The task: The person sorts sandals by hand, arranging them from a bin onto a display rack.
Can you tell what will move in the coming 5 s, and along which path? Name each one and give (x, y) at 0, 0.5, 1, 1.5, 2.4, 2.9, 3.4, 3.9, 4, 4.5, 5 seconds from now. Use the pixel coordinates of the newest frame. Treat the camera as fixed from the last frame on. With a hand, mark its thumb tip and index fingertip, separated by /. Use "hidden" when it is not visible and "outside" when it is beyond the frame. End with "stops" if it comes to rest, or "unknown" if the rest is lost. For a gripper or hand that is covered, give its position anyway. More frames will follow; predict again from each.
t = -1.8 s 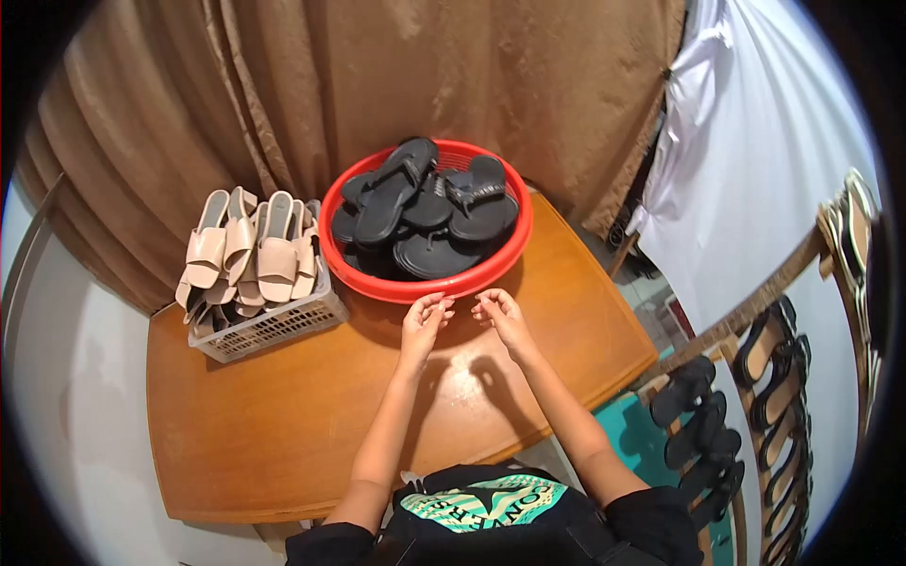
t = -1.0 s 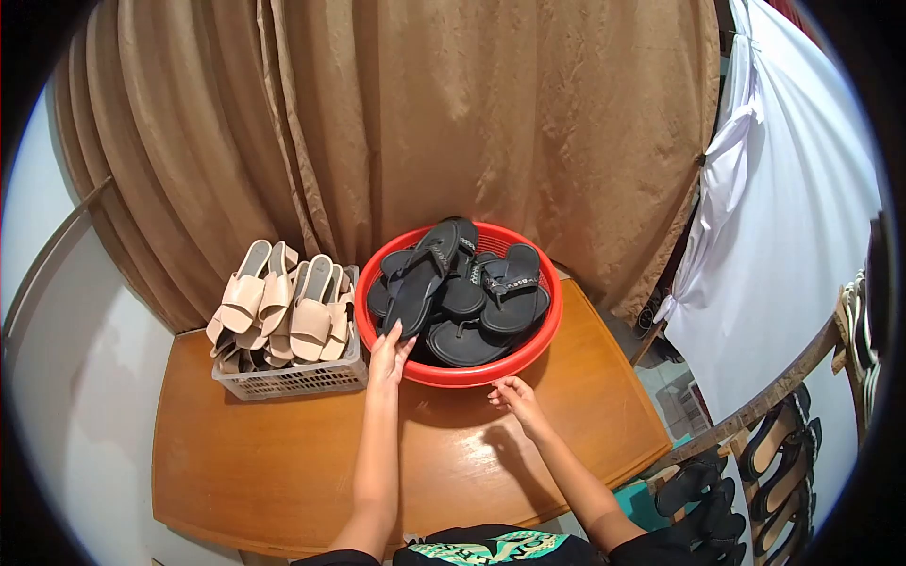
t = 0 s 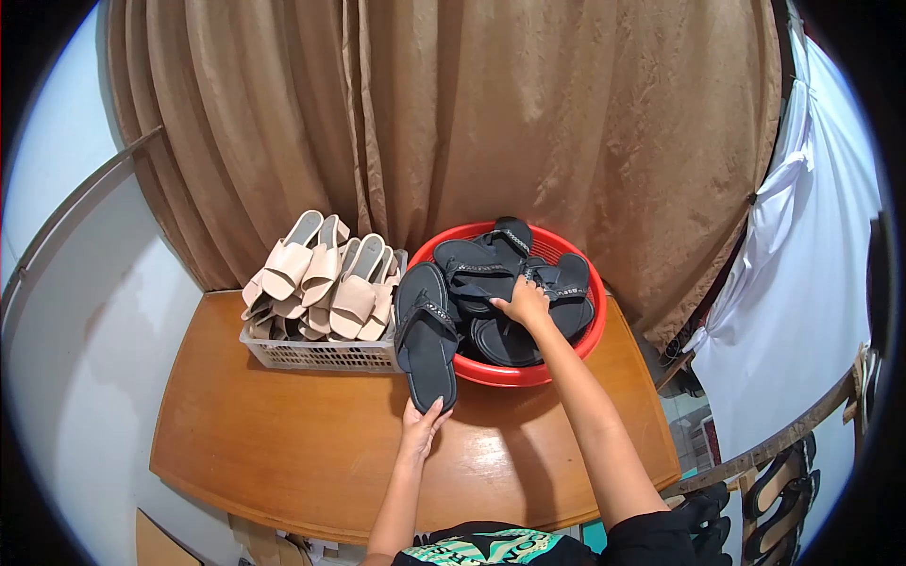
black flip-flop with braided strap: (426, 335) (425, 337) (425, 350) (547, 406) outside hidden hidden hidden hidden hidden hidden
black flip-flop with braided strap: (480, 293) (484, 303) (489, 328) (616, 418) outside hidden hidden hidden hidden hidden hidden
left hand: (441, 401)/(434, 388) (421, 374)/(428, 372) (418, 386)/(423, 390) (516, 446)/(513, 446) outside outside unknown
right hand: (493, 304)/(523, 283) (491, 299)/(526, 288) (509, 309)/(510, 323) (613, 467)/(617, 455) outside unknown

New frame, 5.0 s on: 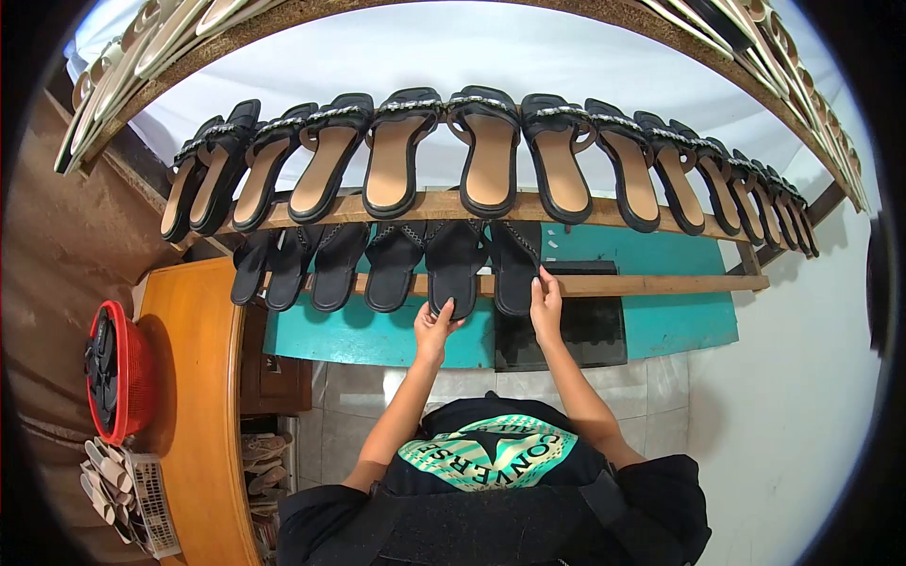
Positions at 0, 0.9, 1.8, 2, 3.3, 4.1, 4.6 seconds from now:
left hand: (451, 302)/(450, 301) (324, 301)/(337, 304) (332, 293)/(343, 298) (333, 291)/(341, 297) (417, 300)/(425, 305) (389, 297)/(399, 310) (388, 293)/(395, 303)
right hand: (535, 281)/(541, 267) (398, 321)/(400, 319) (375, 289)/(377, 298) (375, 289)/(374, 298) (455, 305)/(450, 313) (438, 298)/(440, 311) (431, 297)/(435, 312)

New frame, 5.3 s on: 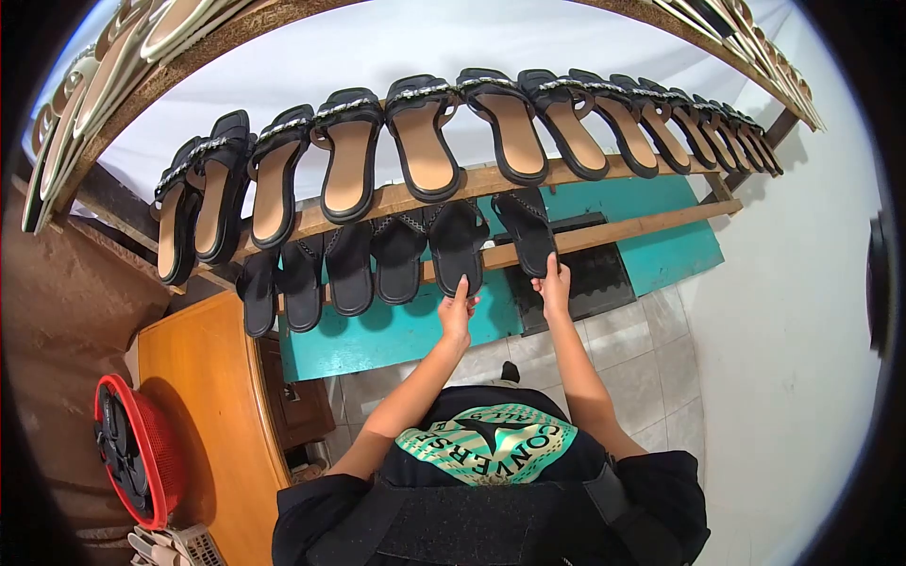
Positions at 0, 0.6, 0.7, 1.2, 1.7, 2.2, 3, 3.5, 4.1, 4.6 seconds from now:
black flip-flop with braided strap: (456, 246) (451, 249) (452, 249) (452, 251) (482, 177) stops
black flip-flop with braided strap: (528, 231) (510, 236) (509, 235) (467, 226) (422, 217) stops
black flip-flop with studded strap: hidden hidden hidden hidden hidden hidden (113, 432) (113, 432) (108, 430) (130, 475)
left hand: (465, 278)/(471, 291) (465, 278)/(466, 295) (468, 278)/(469, 294) (468, 276)/(471, 292) (474, 287)/(470, 291) (332, 379)/(329, 376) (219, 541)/(224, 534) (139, 479)/(143, 472) (119, 452)/(125, 449) (128, 515)/(132, 507)
right hand: (554, 253)/(544, 266) (522, 259)/(521, 267) (520, 260)/(519, 268) unknown

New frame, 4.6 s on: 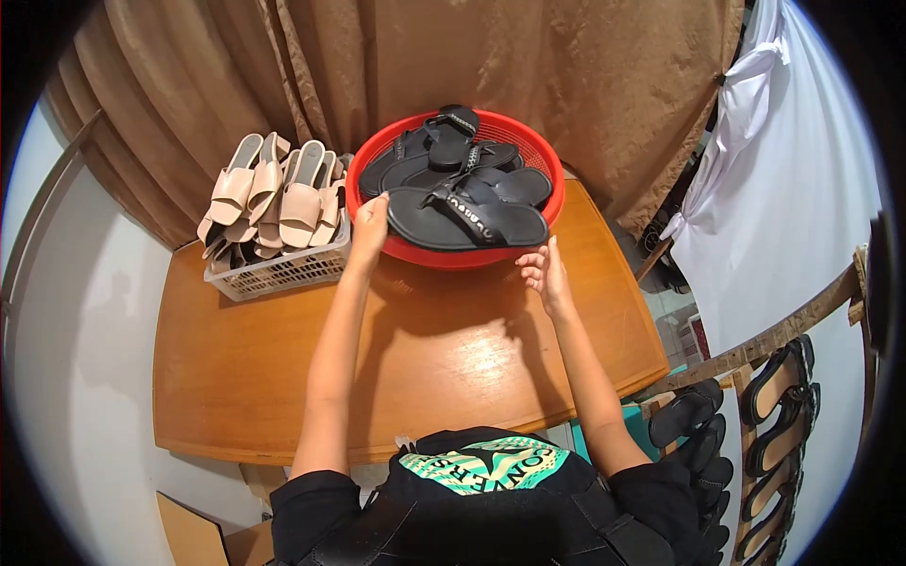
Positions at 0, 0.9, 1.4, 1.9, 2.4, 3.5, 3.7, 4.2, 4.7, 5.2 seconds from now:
black flip-flop with studded strap: (464, 221) (396, 191) (380, 169) (379, 172) (377, 174) (489, 414) (541, 470) outside outside outside
black flip-flop with studded strap: (452, 137) (452, 137) (452, 137) (450, 132) (452, 126) (582, 442) (601, 501) outside outside outside
left hand: (383, 194)/(400, 204) (426, 228)/(412, 215) (384, 192)/(380, 178) (382, 192)/(378, 180) (381, 192)/(376, 182) (460, 446)/(474, 418) (501, 495)/(523, 469) outside outside outside
right hand: (553, 239)/(531, 248) (455, 251)/(448, 251) (447, 167)/(439, 169) (447, 143)/(435, 159) (451, 136)/(435, 144) (553, 506)/(561, 492) (557, 554)/(569, 542) outside outside outside

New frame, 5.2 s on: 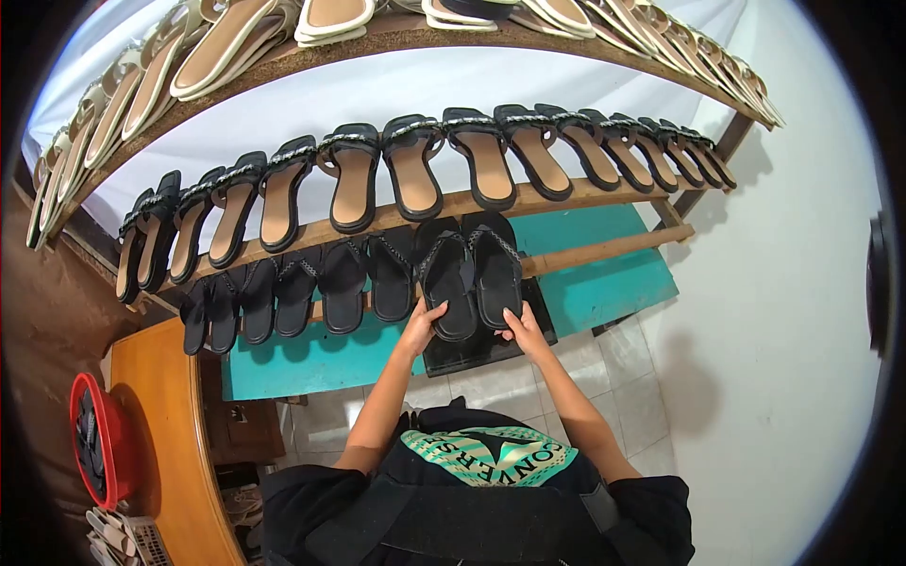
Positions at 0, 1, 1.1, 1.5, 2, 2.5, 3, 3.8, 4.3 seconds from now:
black flip-flop with studded strap: (494, 269) (510, 271) (510, 271) (509, 272) (514, 279) (513, 280) (514, 277) (504, 254) (497, 255)
left hand: (446, 302)/(444, 288) (459, 305)/(454, 296) (458, 303)/(455, 296) (457, 310)/(454, 311) (451, 299)/(450, 297) stops
right hand: (506, 310)/(507, 307) (527, 312)/(523, 307) (527, 312)/(523, 309) (526, 315)/(522, 309) (534, 327)/(528, 317) (534, 327)/(528, 319) (529, 325)/(525, 318) (515, 281)/(512, 281) (502, 285)/(502, 287)

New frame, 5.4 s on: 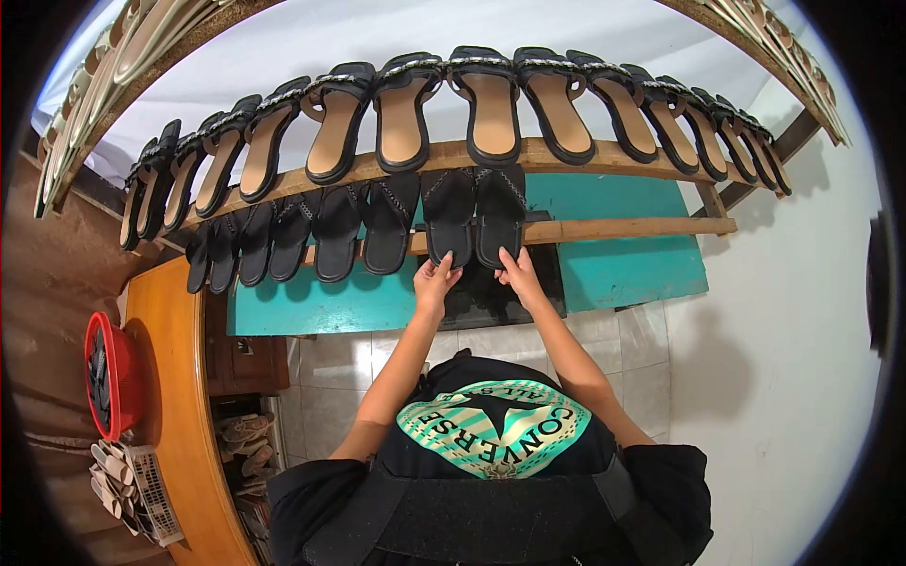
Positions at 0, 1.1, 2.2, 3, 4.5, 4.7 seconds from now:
left hand: (449, 256)/(451, 259) (440, 256)/(443, 263) (376, 269)/(382, 272) (378, 267)/(387, 272) (390, 279)/(394, 280) (383, 304)/(385, 302)
right hand: (501, 249)/(504, 254) (518, 251)/(511, 255) (446, 271)/(438, 280) (443, 261)/(443, 274) (440, 280)/(432, 282) (432, 300)/(424, 302)

